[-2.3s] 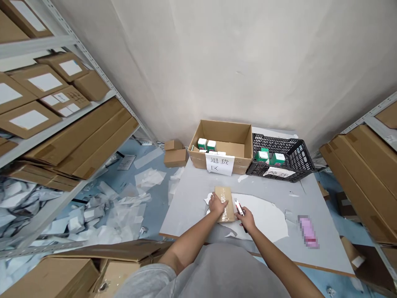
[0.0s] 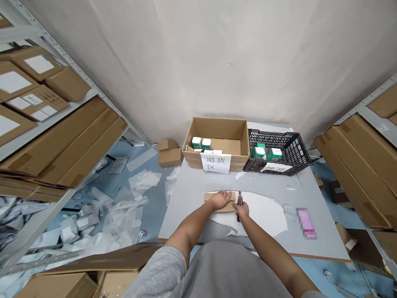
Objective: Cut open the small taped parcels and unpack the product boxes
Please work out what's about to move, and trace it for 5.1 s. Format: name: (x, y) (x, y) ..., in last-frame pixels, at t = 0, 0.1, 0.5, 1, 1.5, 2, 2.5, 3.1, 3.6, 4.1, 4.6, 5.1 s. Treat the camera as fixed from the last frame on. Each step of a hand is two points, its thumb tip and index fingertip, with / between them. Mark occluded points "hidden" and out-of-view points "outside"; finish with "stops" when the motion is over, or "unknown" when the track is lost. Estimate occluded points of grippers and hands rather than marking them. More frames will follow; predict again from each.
red and black utility knife: (239, 206) (239, 206) (239, 208) (242, 215) (242, 216) (245, 217) (239, 199) (239, 200) (244, 211) (242, 214) stops
left hand: (228, 200)/(231, 193) (229, 201)/(230, 193) (231, 200)/(231, 191) (231, 199)/(231, 191) (231, 200)/(231, 191) (232, 201)/(231, 191) (233, 214)/(232, 201) (234, 213)/(233, 200) (233, 206)/(232, 202) stops
right hand: (232, 203)/(238, 204) (232, 203)/(237, 204) (234, 202)/(237, 204) (237, 207)/(237, 204) (237, 206)/(236, 204) (239, 209)/(239, 209) (232, 196)/(236, 197) (232, 197)/(236, 198) (239, 203)/(239, 205) (239, 210)/(239, 211) stops

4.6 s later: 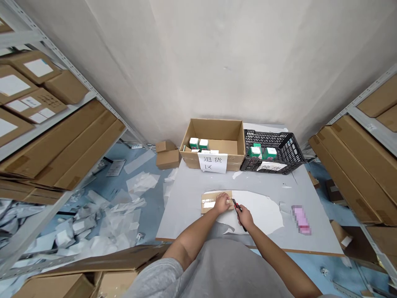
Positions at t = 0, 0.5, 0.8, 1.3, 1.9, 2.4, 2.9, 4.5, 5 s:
red and black utility knife: (239, 214) (238, 214) (239, 213) (245, 213) (233, 189) (241, 189) (235, 191) (242, 215) (242, 215)
left hand: (230, 204)/(229, 200) (230, 204)/(229, 200) (231, 206)/(229, 200) (229, 211)/(228, 200) (217, 210)/(219, 204) (218, 205)/(223, 197) (219, 195)/(203, 191) (233, 203)/(233, 192) (233, 203)/(233, 192)
right hand: (236, 209)/(235, 209) (236, 210)/(235, 211) (235, 209)/(236, 210) (240, 206)/(240, 209) (225, 195)/(231, 190) (235, 194)/(241, 190) (231, 193)/(231, 190) (239, 206)/(240, 209) (238, 206)/(239, 208)

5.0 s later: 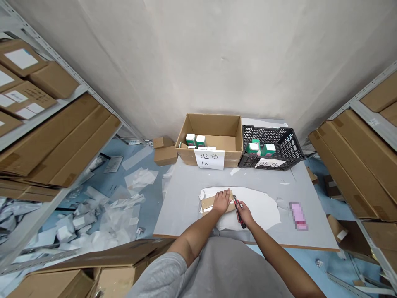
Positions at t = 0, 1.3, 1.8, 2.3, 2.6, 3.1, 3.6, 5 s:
red and black utility knife: (239, 213) (238, 214) (236, 215) (235, 217) (232, 214) (230, 214) (235, 215) (251, 205)
left hand: (231, 200)/(231, 189) (230, 199)/(230, 189) (230, 200)/(230, 189) (230, 200)/(229, 190) (230, 200)/(228, 190) (229, 199)/(228, 191) (225, 204)/(223, 191) (210, 202)/(213, 199)

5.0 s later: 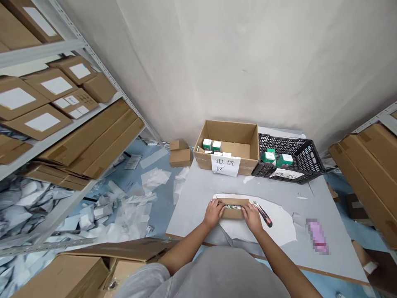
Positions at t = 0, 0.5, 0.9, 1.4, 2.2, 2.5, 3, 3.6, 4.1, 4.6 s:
small taped cardboard parcel: (233, 209) (233, 208) (234, 209) (234, 207) (234, 199) stops
left hand: (224, 206)/(226, 204) (225, 212)/(229, 199) (227, 218)/(228, 198) (222, 210)/(221, 197) (224, 201)/(221, 193) (225, 203)/(220, 193) (225, 206)/(223, 192) (227, 201)/(223, 192) (223, 181)/(223, 186) (221, 184)/(223, 182)
right hand: (243, 208)/(240, 209) (243, 216)/(240, 202) (241, 220)/(239, 198) (242, 209)/(247, 199) (243, 204)/(248, 200) (243, 208)/(248, 199) (243, 209)/(244, 193) (241, 202)/(243, 192) (246, 183)/(245, 186) (248, 188)/(249, 184)

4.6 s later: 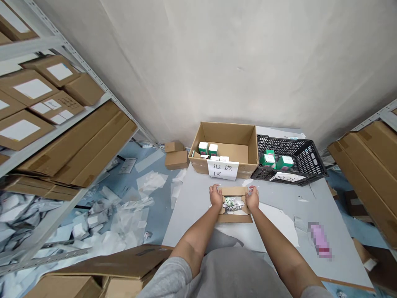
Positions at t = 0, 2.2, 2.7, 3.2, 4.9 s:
left hand: (219, 190)/(221, 187) (220, 200)/(218, 194) (225, 207)/(228, 204) stops

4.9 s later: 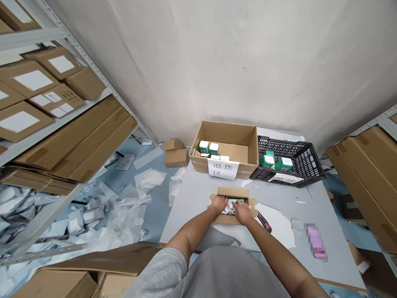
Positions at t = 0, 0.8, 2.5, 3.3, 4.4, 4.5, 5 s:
green and white product box: (231, 204) (228, 203) (223, 200) (226, 200) (228, 195) (229, 194) (233, 188)
left hand: (225, 206)/(227, 200) (224, 210)/(227, 197) (230, 210)/(229, 192) (233, 211)/(234, 193) (236, 203)/(234, 185) (236, 203)/(232, 181) (231, 198)/(228, 180)

